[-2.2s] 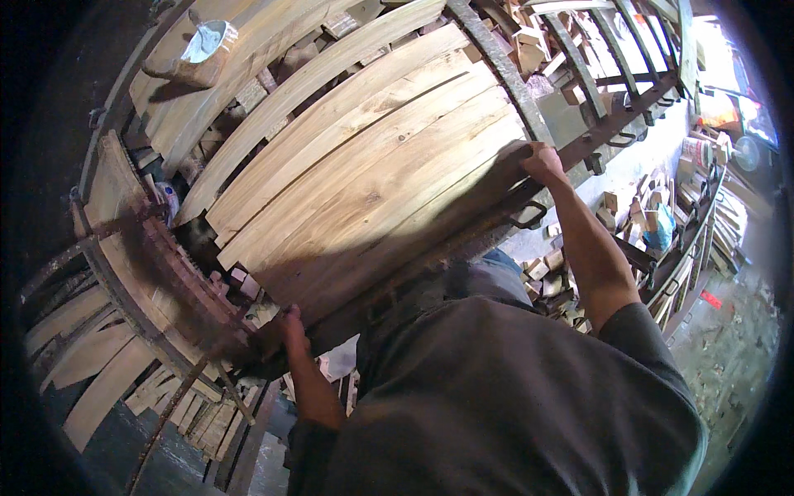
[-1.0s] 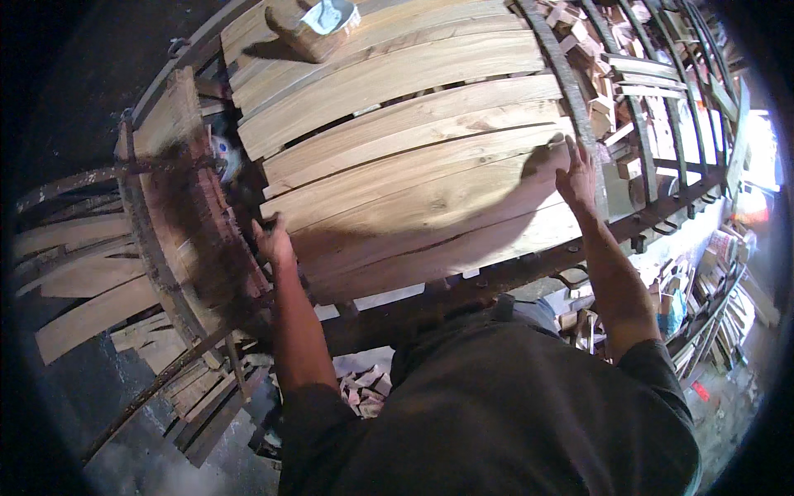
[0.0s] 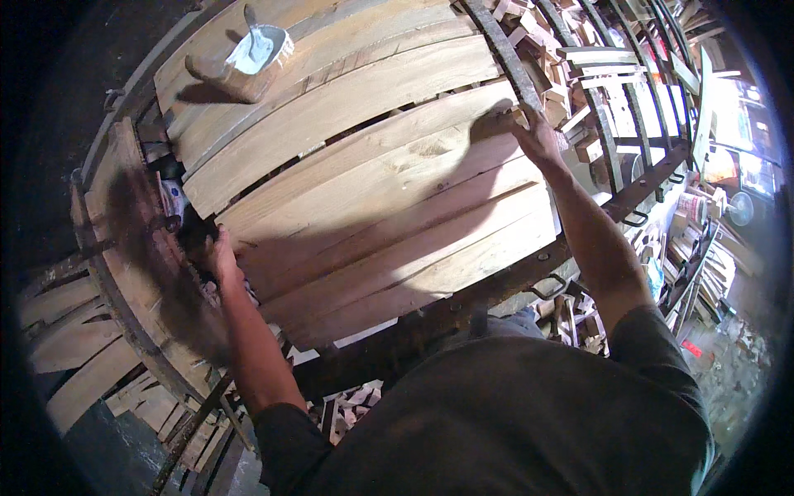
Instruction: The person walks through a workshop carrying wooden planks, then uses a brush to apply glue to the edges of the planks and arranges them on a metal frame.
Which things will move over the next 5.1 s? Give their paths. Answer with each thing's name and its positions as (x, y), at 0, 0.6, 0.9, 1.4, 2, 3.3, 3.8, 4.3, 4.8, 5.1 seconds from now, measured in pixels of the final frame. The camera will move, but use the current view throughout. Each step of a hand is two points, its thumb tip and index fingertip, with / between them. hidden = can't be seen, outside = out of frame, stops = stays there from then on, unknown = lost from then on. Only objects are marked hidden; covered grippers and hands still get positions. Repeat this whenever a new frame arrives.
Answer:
wide pale wooden plank: (335, 105) (335, 105) (335, 105) (334, 120) (336, 117) (350, 126) stops
narrow pale wooden plank: (412, 254) (412, 254) (412, 254) (412, 254) (412, 254) (412, 254) (412, 254) (412, 254) (413, 239) (431, 243)
left hand: (222, 228)/(212, 235) (230, 245)/(224, 249) (224, 246)/(220, 251) (214, 216)/(211, 219) (208, 219)/(204, 218) (277, 326)/(281, 317) (292, 301)/(261, 303) (404, 294)/(393, 258) (355, 286)/(341, 264) (362, 303)/(354, 281)
right hand: (513, 126)/(522, 103) (498, 114)/(506, 95) (497, 97)/(499, 85) (493, 84)/(496, 77) (488, 79)/(490, 67) (536, 216)/(535, 215) (552, 231)/(563, 207) (531, 352)/(535, 338) (522, 349)/(525, 334) (516, 347)/(519, 331)

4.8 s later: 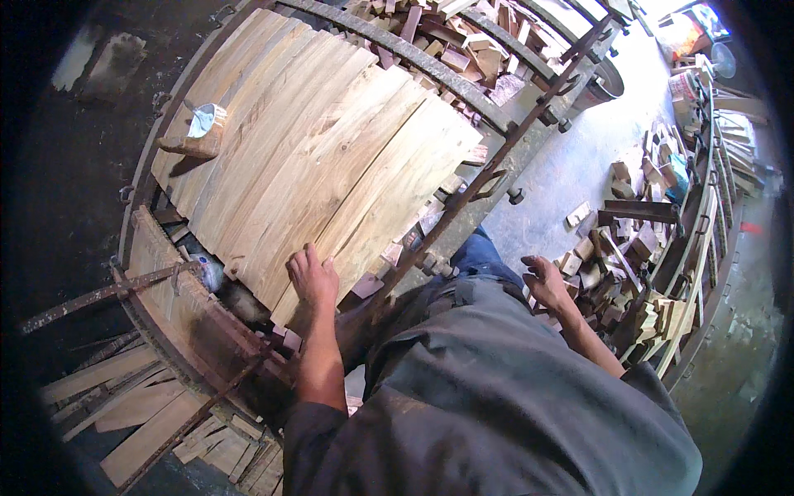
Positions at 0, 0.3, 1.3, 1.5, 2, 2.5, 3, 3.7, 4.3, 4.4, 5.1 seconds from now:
narrow pale wooden plank: (360, 202) (372, 198) (450, 164) (473, 181) (536, 167) (541, 156) (420, 209) (408, 260) (414, 251) (415, 248) (395, 246)
left hand: (330, 262)/(309, 245) (335, 272)/(326, 256) (419, 303)/(387, 270) (403, 326)/(379, 305) (473, 307)/(447, 292) (451, 293)/(435, 278) (318, 326)/(307, 318) (325, 338)/(298, 342) (315, 338)/(302, 338) (316, 333)/(302, 333) (297, 344)/(296, 343)
right hand: (527, 278)/(524, 261) (512, 274)/(512, 257) (420, 224)/(412, 203) (467, 191)/(460, 162) (536, 173)/(521, 150) (560, 130)/(541, 118) (517, 102)/(513, 96) (499, 144)/(493, 126) (502, 138)/(489, 125) (505, 139)/(492, 126) (493, 129)/(493, 128)

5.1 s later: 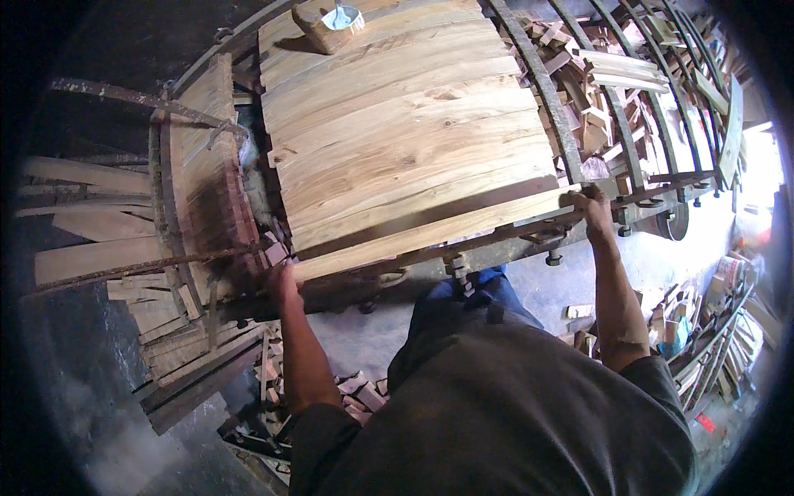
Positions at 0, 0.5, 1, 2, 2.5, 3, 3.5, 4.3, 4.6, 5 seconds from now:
wide pale wooden plank: (385, 84) (385, 84) (385, 84) (384, 82) (389, 81) (442, 235) (553, 196) (623, 182) (615, 170) (624, 172)
tan wooden plank: (411, 167) (411, 167) (408, 149) stops
narrow pale wooden plank: (434, 232) (410, 193) (422, 179) stops
left hand: (288, 260)/(286, 258) (272, 222)/(263, 220) (284, 177)/(279, 175) (272, 134)/(273, 135) (242, 161)/(242, 158) (261, 260)/(258, 255) (369, 256)/(372, 228) (388, 248)/(388, 228) (359, 239)/(358, 225) (302, 159)/(293, 151)
right hand: (573, 194)/(573, 194) (557, 171)/(553, 161) (530, 117)/(538, 104) (505, 61)/(507, 61) (534, 56)/(533, 56) (597, 219)/(603, 224) (612, 197)/(603, 187) (632, 188)/(628, 187) (631, 185)/(634, 186) (578, 141)/(580, 135)

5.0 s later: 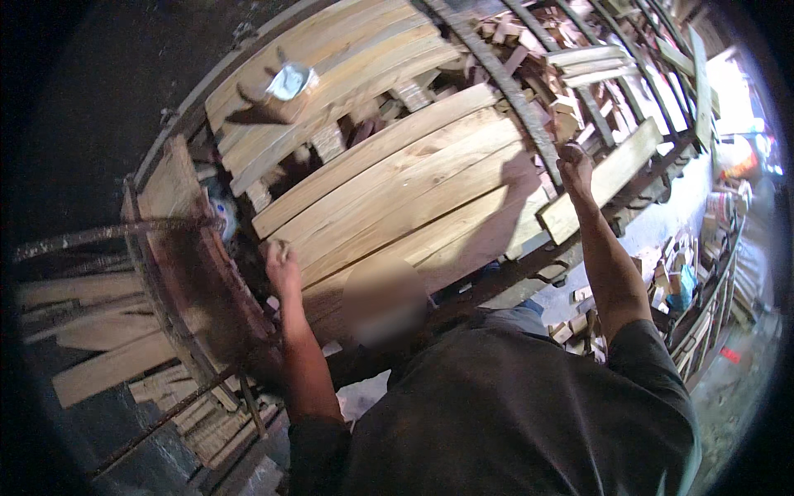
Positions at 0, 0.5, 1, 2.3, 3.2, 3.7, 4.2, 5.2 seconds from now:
long grained wooden plank: (370, 149) (357, 166) (355, 157) (547, 278) (513, 294) (422, 257) (418, 228) (403, 190)
left hand: (291, 247)/(279, 239) (258, 231)/(258, 240) (211, 236)/(213, 231) (189, 315)/(186, 267) (206, 270)/(230, 209) (212, 273)/(221, 223) (227, 277)/(233, 234) (257, 260)/(268, 251)
right hand: (559, 159)/(559, 150) (484, 102)/(481, 95) (538, 102)/(538, 93) (661, 260)/(672, 236) (676, 266)/(670, 266) (657, 235)/(650, 233) (581, 186)/(567, 182) (487, 142)/(466, 133)

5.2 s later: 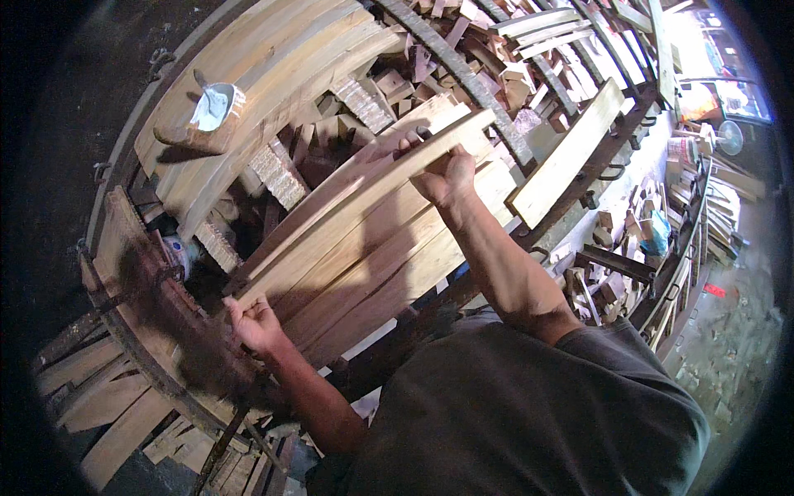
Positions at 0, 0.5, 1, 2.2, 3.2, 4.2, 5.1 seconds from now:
long grained wooden plank: (362, 201) (337, 210) (328, 213) (330, 196) (310, 212) stops
glue container with handle: (208, 120) (208, 120) (208, 120) (208, 120) (213, 126) (396, 320) (320, 313)
glue brush: (206, 91) (206, 91) (206, 91) (206, 91) (206, 91) (404, 264) (348, 247)
left hand: (225, 301)/(234, 288) (235, 298)/(244, 288) (271, 281)/(263, 281) (316, 242)/(314, 221) (213, 140)/(172, 140) (409, 354)/(374, 351) (338, 345)/(295, 335)
right hand: (449, 134)/(424, 128) (431, 137)/(423, 149) (444, 134)/(436, 144) (440, 147)/(432, 144) (432, 231)/(428, 222) (404, 318)/(400, 302) (321, 270)/(328, 276)

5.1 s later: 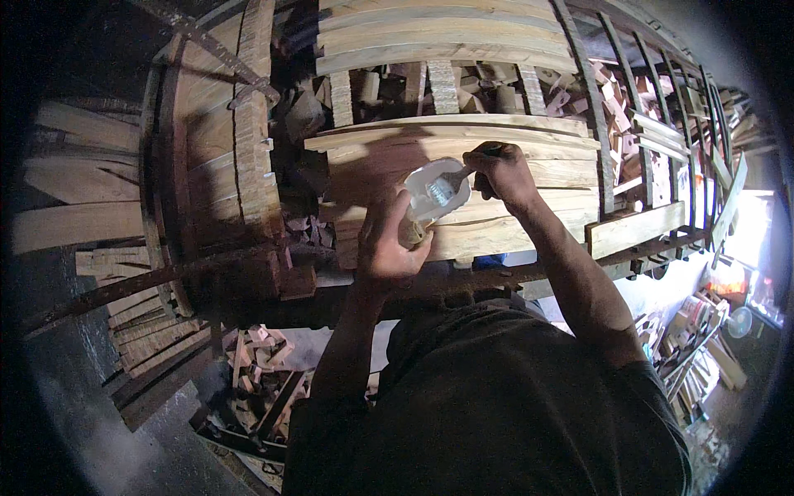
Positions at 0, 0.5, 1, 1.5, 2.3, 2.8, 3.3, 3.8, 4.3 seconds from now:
long grained wooden plank: (447, 128) (447, 128) (447, 128) (447, 128) (446, 136) (456, 148) (472, 120) (514, 129) (507, 138)
glue container with handle: (433, 196) (411, 191) (402, 173) stops
glue brush: (454, 180) (456, 166) (379, 114) (408, 128) (467, 130) (547, 140) (571, 143) (399, 178) (450, 162)
left hand: (428, 235)/(406, 194) (411, 227)/(374, 183) (359, 220)/(327, 217) (399, 216)/(373, 195) (331, 153)/(295, 135) (311, 161)/(309, 145) (286, 135)/(283, 107) (351, 136)/(343, 88) (350, 172)/(344, 114)
right hand: (470, 159)/(469, 169) (474, 138)/(467, 148) (394, 92)/(389, 100) (425, 107)/(422, 112) (486, 125)/(482, 127) (567, 144)/(561, 141) (595, 160)/(589, 155) (561, 280)/(563, 261) (612, 282)/(613, 254)

